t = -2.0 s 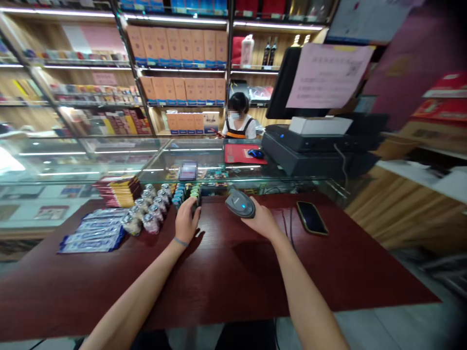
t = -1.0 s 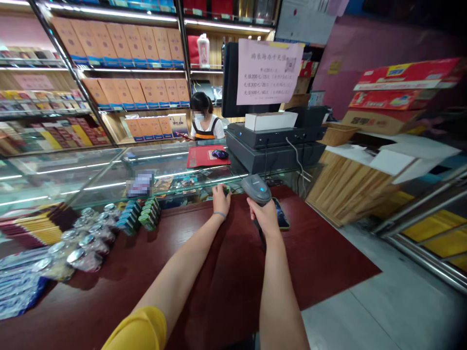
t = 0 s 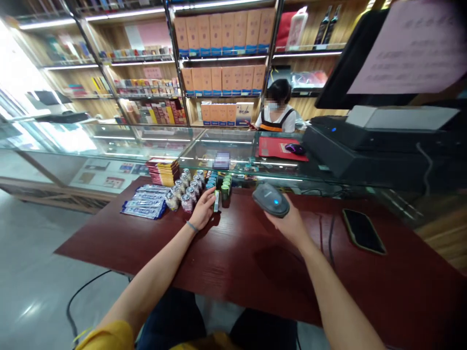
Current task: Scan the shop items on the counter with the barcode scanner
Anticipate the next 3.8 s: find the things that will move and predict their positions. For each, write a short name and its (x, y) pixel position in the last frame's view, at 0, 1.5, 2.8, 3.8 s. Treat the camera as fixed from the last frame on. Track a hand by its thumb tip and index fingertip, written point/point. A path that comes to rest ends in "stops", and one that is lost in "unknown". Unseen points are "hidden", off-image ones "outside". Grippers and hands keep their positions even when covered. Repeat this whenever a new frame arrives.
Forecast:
gray barcode scanner: hidden (257, 207) (281, 197) (245, 224)
green gum pack: (217, 201) (224, 193) (223, 193) (215, 196)
left hand: (216, 197)/(217, 189) (226, 198)/(221, 192) (220, 197)/(218, 186) (213, 189)/(217, 181)

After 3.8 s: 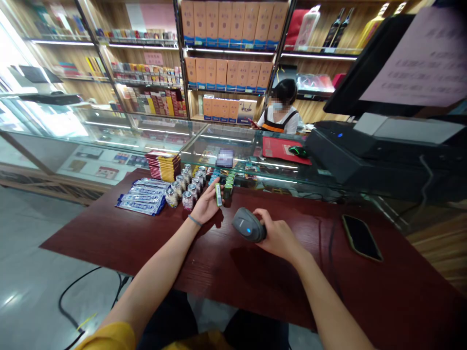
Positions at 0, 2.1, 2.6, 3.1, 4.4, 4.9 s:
gray barcode scanner: (249, 226) hidden hidden (286, 201) hidden (258, 217)
green gum pack: (218, 194) (301, 189) (295, 193) hidden (306, 193) (306, 193)
left hand: (217, 188)/(221, 179) (298, 193)/(298, 189) (293, 197)/(292, 190) (227, 191)/(225, 179) (226, 189)/(227, 183) (228, 192)/(228, 184)

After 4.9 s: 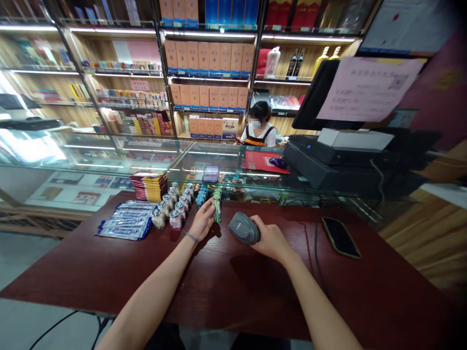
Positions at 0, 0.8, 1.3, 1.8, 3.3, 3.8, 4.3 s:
gray barcode scanner: (244, 228) (315, 206) (330, 207) (328, 206) (255, 218) (252, 223) (247, 228)
green gum pack: (217, 211) (271, 209) (286, 199) (284, 200) (285, 204) stops
green gum pack: (217, 196) (217, 196) (217, 196) (217, 196) (217, 204) (217, 209) (217, 209)
left hand: (215, 206)/(214, 198) (271, 210)/(265, 204) (284, 203)/(282, 198) (283, 206)/(280, 197) (217, 207)/(217, 200) (214, 202)/(217, 195) (215, 203)/(215, 195)
right hand: (249, 239)/(248, 224) (307, 214)/(315, 206) (319, 213)/(328, 211) (316, 213)/(325, 210) (256, 230)/(258, 218) unknown

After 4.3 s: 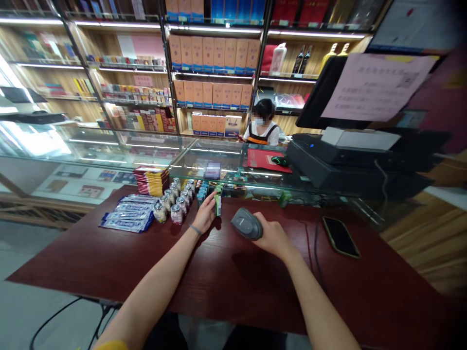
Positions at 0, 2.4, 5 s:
gray barcode scanner: (247, 225) (299, 204) (263, 211)
green gum pack: (219, 191) (219, 191) (224, 200)
left hand: (216, 199)/(217, 191) (242, 198)/(239, 192) (226, 200)/(223, 191)
right hand: (252, 234)/(252, 221) (289, 212)/(293, 205) (262, 224)/(266, 214)

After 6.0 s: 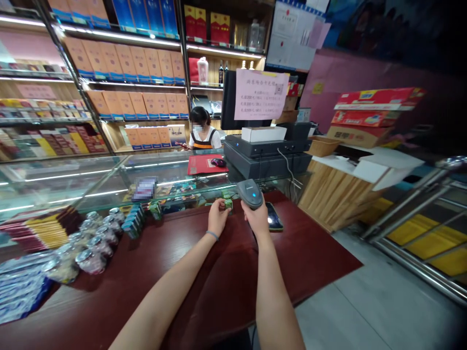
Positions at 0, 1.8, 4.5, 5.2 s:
gray barcode scanner: (250, 194) (213, 208) hidden (252, 195)
green gum pack: (155, 211) (151, 213) (178, 214) (227, 208)
left hand: (229, 209)/(226, 201) (159, 216)/(149, 205) (183, 218)/(179, 211) (231, 212)/(226, 206)
right hand: (242, 202)/(248, 197) (202, 219)/(210, 210) unknown

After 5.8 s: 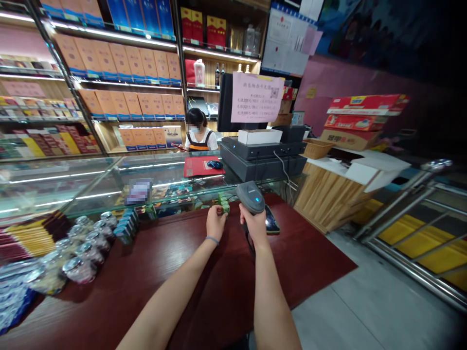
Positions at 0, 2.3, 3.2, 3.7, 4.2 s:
gray barcode scanner: (251, 197) (171, 253) (225, 202) (251, 198) (252, 198)
green gum pack: (151, 211) (140, 233) (174, 217) (223, 217) (226, 215)
left hand: (227, 214)/(223, 210) (140, 226)/(144, 221) (179, 218)/(174, 213) (229, 219)/(223, 215) (230, 218)/(224, 213)
right hand: (239, 204)/(244, 210) (178, 261)/(176, 242) (217, 214)/(224, 205) (242, 204)/(247, 204) (243, 204)/(248, 203)

